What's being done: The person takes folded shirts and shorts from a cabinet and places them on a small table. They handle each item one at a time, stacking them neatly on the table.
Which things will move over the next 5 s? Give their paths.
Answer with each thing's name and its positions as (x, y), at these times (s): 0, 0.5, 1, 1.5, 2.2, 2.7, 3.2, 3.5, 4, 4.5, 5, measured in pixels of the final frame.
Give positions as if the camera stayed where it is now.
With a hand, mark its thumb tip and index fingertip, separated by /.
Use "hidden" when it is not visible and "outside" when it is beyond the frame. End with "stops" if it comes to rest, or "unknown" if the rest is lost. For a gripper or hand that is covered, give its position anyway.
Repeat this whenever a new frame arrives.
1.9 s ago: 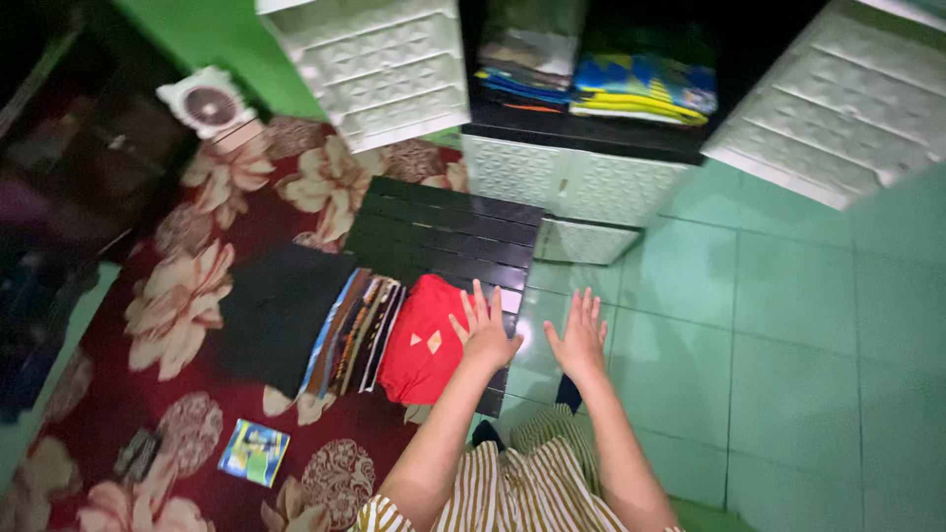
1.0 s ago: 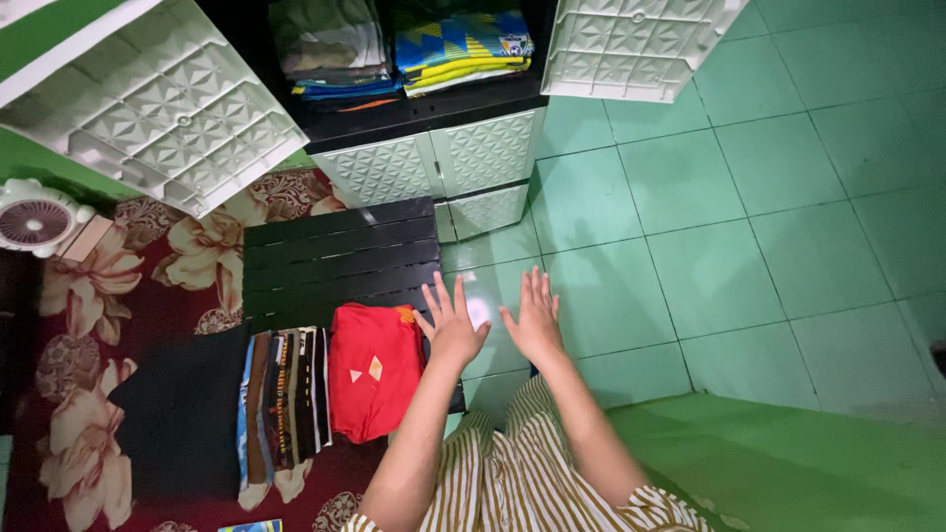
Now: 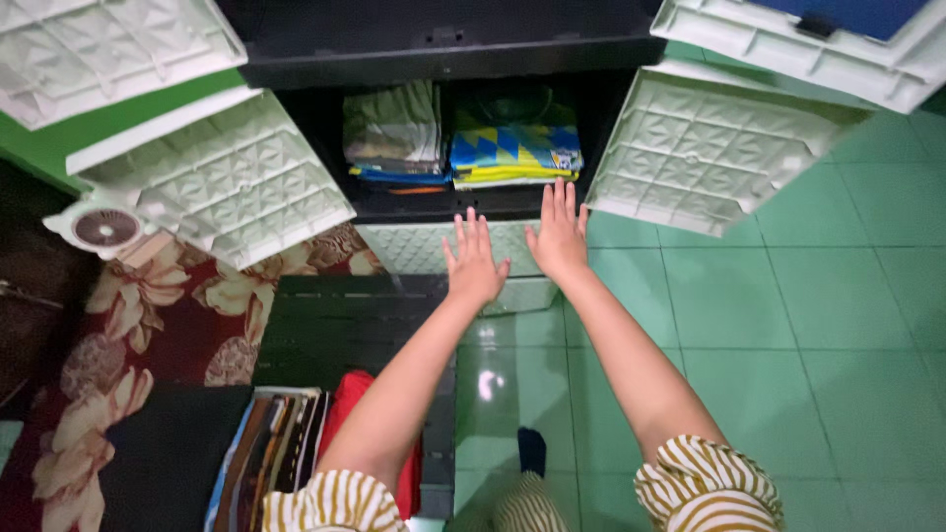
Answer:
blue and yellow patterned jersey: (514, 142) (514, 142) (514, 142) (519, 80) (518, 137) (528, 196) (488, 257) (444, 307) (375, 409) (371, 511) outside
left hand: (508, 262)/(478, 215) (503, 211)/(488, 166) (505, 192)/(488, 146) (503, 204)/(485, 154) (473, 185)/(472, 177) (474, 222)/(472, 206) (425, 290)/(416, 263) (385, 364)/(369, 338) (340, 499)/(314, 478) outside outside
right hand: (528, 230)/(551, 186) (518, 177)/(533, 136) (515, 118)/(526, 87) (528, 111)/(522, 96) (531, 184)/(537, 166) (560, 215)/(560, 205) (538, 254)/(540, 236) (494, 288)/(492, 274) (414, 364)/(410, 354) (383, 462)/(379, 454) (351, 496)/(349, 489)

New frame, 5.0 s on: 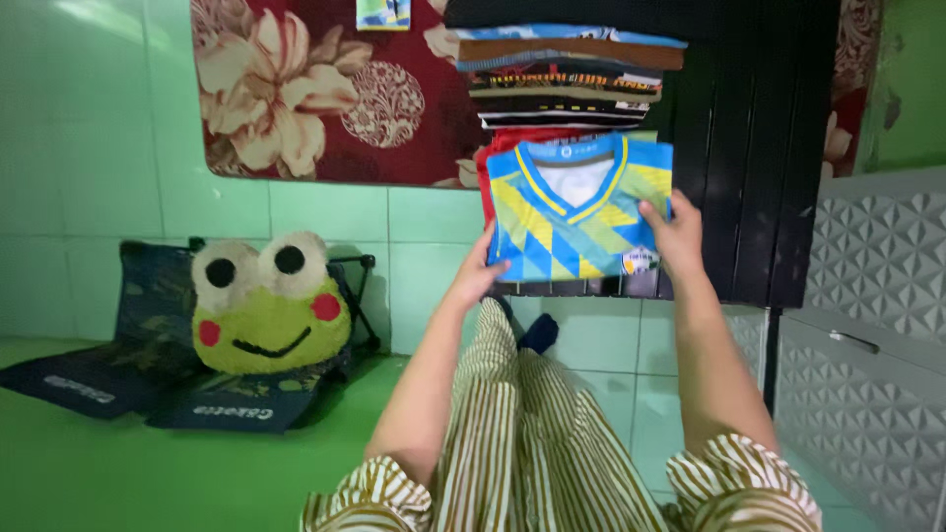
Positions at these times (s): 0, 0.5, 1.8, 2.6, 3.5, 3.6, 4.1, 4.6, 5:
blue and yellow patterned jersey: (576, 210) (564, 197) (558, 188) (592, 69) stops
left hand: (509, 267)/(496, 218) (502, 243)/(491, 217) (489, 231)/(469, 224) (559, 270)/(512, 218) (640, 366)/(624, 290) (642, 368)/(637, 288) (700, 347)/(746, 262) (764, 339)/(847, 279) (795, 332)/(880, 294)
right hand: (640, 208)/(645, 199) (617, 212)/(644, 185) (617, 221)/(666, 206) (570, 259)/(613, 219) (670, 353)/(741, 309) (676, 353)/(753, 313) (732, 348)/(821, 332) (777, 351)/(847, 365) (787, 347)/(837, 378)

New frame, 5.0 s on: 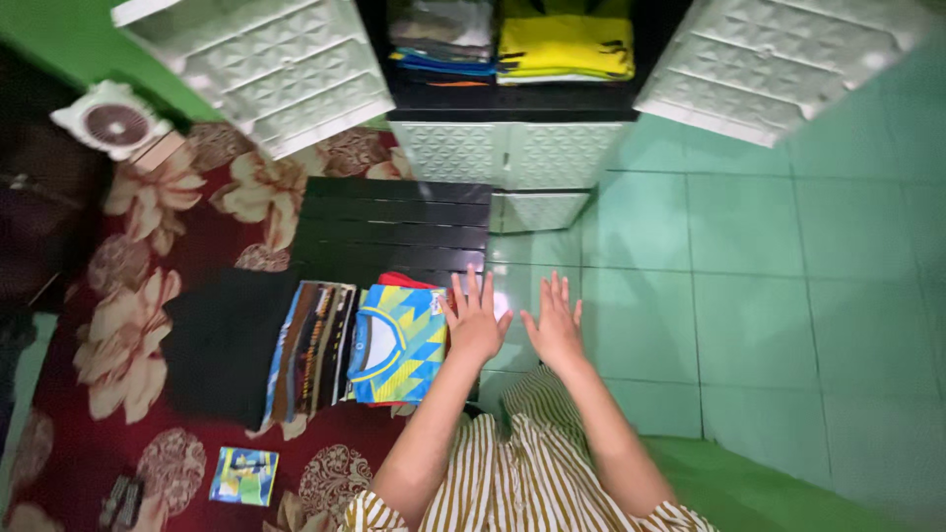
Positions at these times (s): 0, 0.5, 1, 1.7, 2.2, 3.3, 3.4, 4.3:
yellow jersey with black collar: (566, 41) (566, 41) (566, 41) (566, 41) (566, 41) outside outside outside
left hand: (512, 314)/(487, 272) (517, 295)/(496, 257) (525, 245)/(494, 206) (559, 77)/(539, 29) (560, 31)/(539, 2) (493, 8)/(526, 12) (521, 19)/(530, 22) (512, 64)/(517, 64)
right hand: (524, 315)/(546, 280) (527, 297)/(549, 264) (532, 238)/(551, 202) (579, 44)/(595, 3) outside (578, 6)/outside (575, 21)/(567, 1) (603, 48)/(596, 43)

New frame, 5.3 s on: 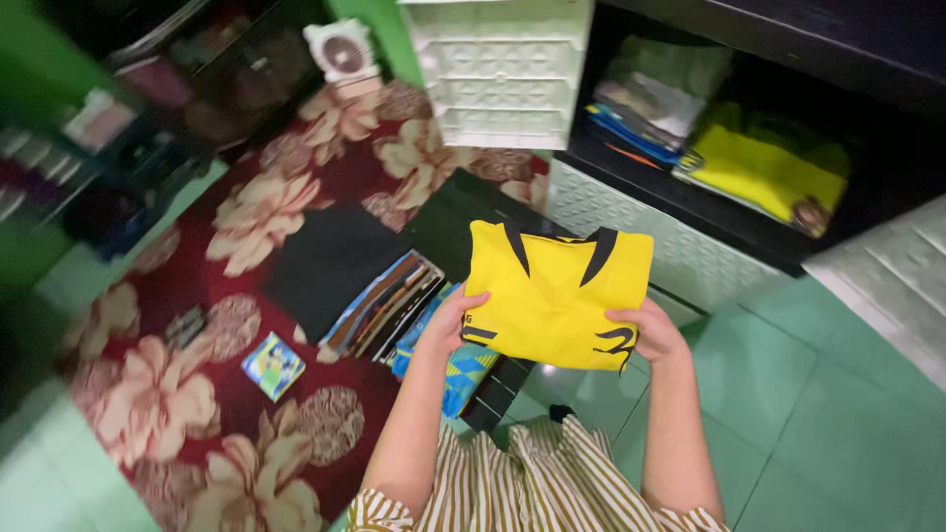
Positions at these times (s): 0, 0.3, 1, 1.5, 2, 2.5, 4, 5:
yellow jersey with black collar: (554, 296) (491, 325) (408, 385) (423, 405) (415, 383) (414, 381) (428, 360) (428, 360)
left hand: (488, 295)/(496, 273) (418, 355)/(423, 329) (343, 445)/(343, 425) (363, 451)/(363, 438) (373, 434)/(351, 441) (375, 440)/(347, 440) (405, 413)/(383, 400) (430, 411)/(394, 377)
right hand: (611, 315)/(602, 288) (542, 334)/(529, 304) (428, 374)/(416, 352) (428, 386)/(420, 368) (420, 364)/(423, 333) (426, 365)/(421, 335) (400, 402)/(392, 380) (435, 394)/(436, 344)

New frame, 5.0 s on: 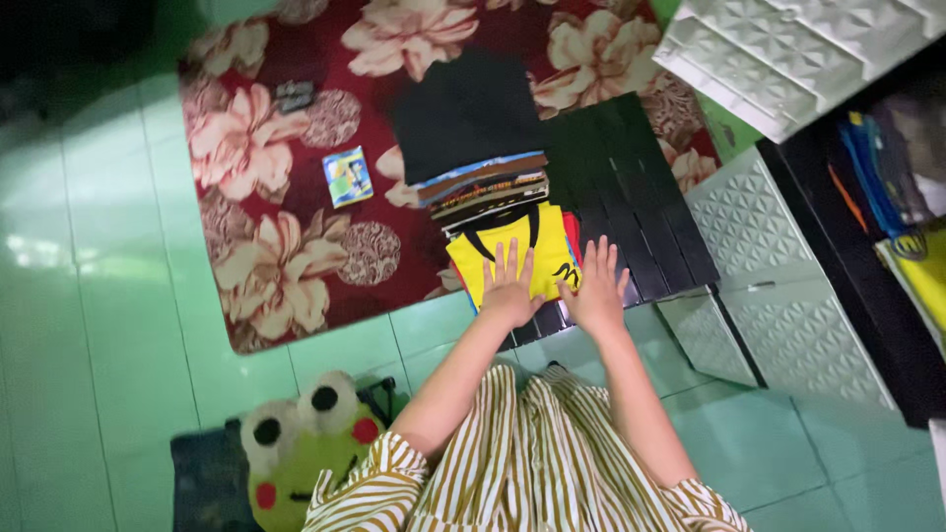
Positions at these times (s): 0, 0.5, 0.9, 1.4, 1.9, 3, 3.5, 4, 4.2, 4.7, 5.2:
yellow jersey with blue collar: (919, 273) (919, 273) (919, 273) (919, 273) (919, 273) (919, 273) (919, 273) outside outside outside (933, 287)
left hand: (543, 299)/(528, 248) (587, 286)/(594, 231) (617, 303)/(648, 255) (648, 313)/(696, 278) (703, 318)/(756, 281) (932, 273)/outside outside outside outside outside (873, 252)/(892, 246)
right hand: (561, 287)/(594, 242) (597, 284)/(646, 259) (628, 307)/(684, 302) (657, 326)/(710, 341) (716, 327)/(774, 337) outside outside outside outside outside (933, 353)/(922, 350)

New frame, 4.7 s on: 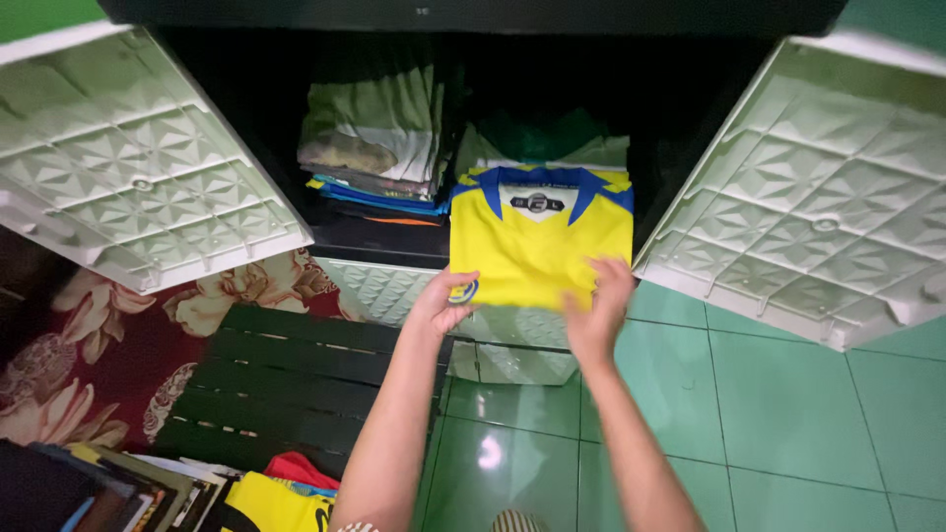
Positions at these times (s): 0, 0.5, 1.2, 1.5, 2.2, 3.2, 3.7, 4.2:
yellow jersey with blue collar: (541, 239) (526, 310) (471, 502) outside outside outside outside outside
left hand: (476, 274)/(486, 255) (457, 357)/(468, 326) outside outside outside outside outside outside
right hand: (569, 297)/(588, 268) (596, 354)/(590, 356) outside outside outside outside outside outside

